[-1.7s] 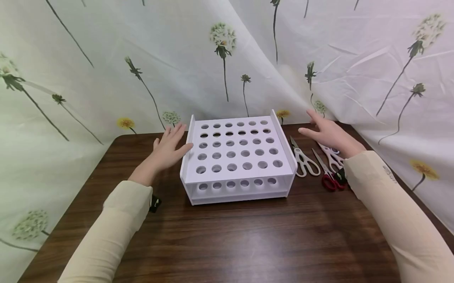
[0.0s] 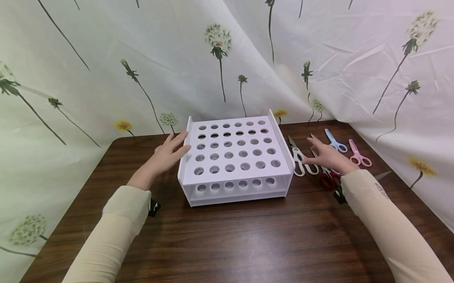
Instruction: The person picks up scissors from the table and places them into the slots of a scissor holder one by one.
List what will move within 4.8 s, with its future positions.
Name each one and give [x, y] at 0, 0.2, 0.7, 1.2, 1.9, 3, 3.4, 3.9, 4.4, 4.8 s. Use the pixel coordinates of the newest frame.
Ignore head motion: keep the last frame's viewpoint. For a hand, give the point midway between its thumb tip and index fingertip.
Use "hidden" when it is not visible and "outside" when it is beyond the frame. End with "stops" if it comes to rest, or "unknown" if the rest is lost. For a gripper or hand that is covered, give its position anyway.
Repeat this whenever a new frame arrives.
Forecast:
white kitchen scissors: [299, 156] [299, 156] [299, 156] [299, 156] [301, 156] [309, 138] [310, 118] [304, 107] [296, 109] [296, 110]
right hand: [295, 149] [295, 152] [295, 157] [296, 159] [299, 160] [310, 141] [311, 123] [312, 108] [307, 102] [305, 99]

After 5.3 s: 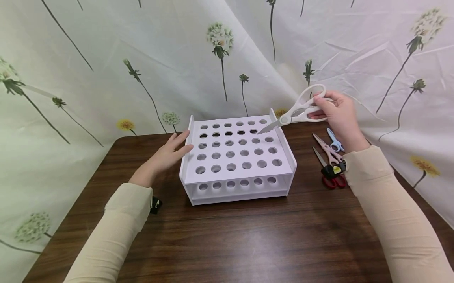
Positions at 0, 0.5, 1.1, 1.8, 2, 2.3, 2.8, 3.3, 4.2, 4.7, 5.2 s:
white kitchen scissors: [294, 113] [294, 115] [296, 112] [291, 115] [288, 116] [285, 117] [282, 120] [277, 123] [273, 127] stops
right hand: [303, 97] [300, 97] [302, 93] [294, 93] [294, 93] [290, 95] [284, 98] [277, 104] [268, 110] [272, 107] [280, 106]

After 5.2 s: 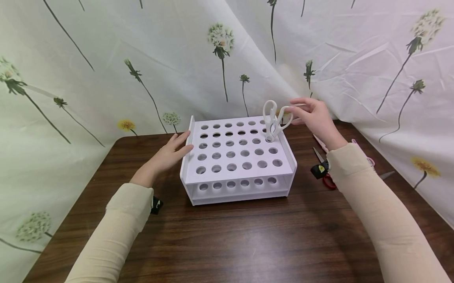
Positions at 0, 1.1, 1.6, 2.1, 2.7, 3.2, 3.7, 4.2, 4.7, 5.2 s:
right hand: [280, 106] [305, 107] [316, 113] [323, 120] [327, 129] [329, 134] [330, 143] [330, 150] [328, 155] [329, 158]

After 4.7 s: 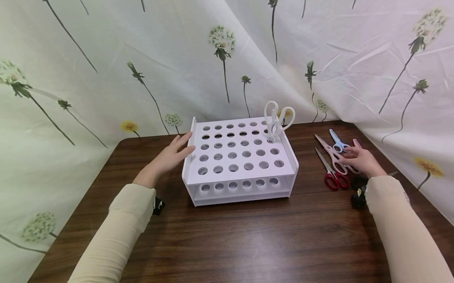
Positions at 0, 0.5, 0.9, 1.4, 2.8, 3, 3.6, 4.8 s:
large pale pink scissors: [333, 154] [333, 154] [333, 155] [334, 155] [344, 121] [344, 114] [342, 96] [321, 89]
right hand: [330, 155] [331, 159] [331, 158] [330, 154] [348, 121] [348, 114] [349, 99] [337, 87]

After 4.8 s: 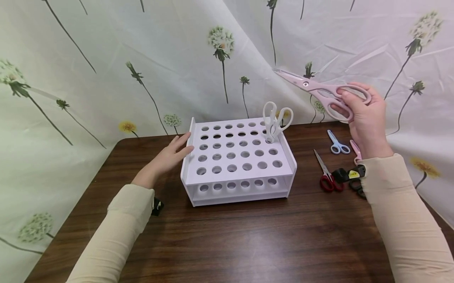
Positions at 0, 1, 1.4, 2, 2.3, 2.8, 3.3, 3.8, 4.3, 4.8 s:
large pale pink scissors: [319, 90] [310, 98] [308, 104] [310, 116] [307, 119] [303, 125] [300, 126] [300, 126] [296, 127] [291, 128]
right hand: [335, 88] [330, 88] [328, 88] [324, 91] [321, 94] [311, 97] [309, 97] [312, 100] [305, 98] [297, 100]

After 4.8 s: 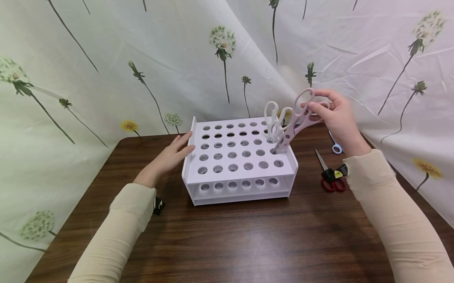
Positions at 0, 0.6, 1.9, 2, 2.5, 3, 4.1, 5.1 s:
large pale pink scissors: [293, 127] [285, 131] [277, 136] stops
right hand: [299, 99] [286, 106] [273, 111] [274, 111] [280, 108] [280, 110] [300, 105] [324, 113]

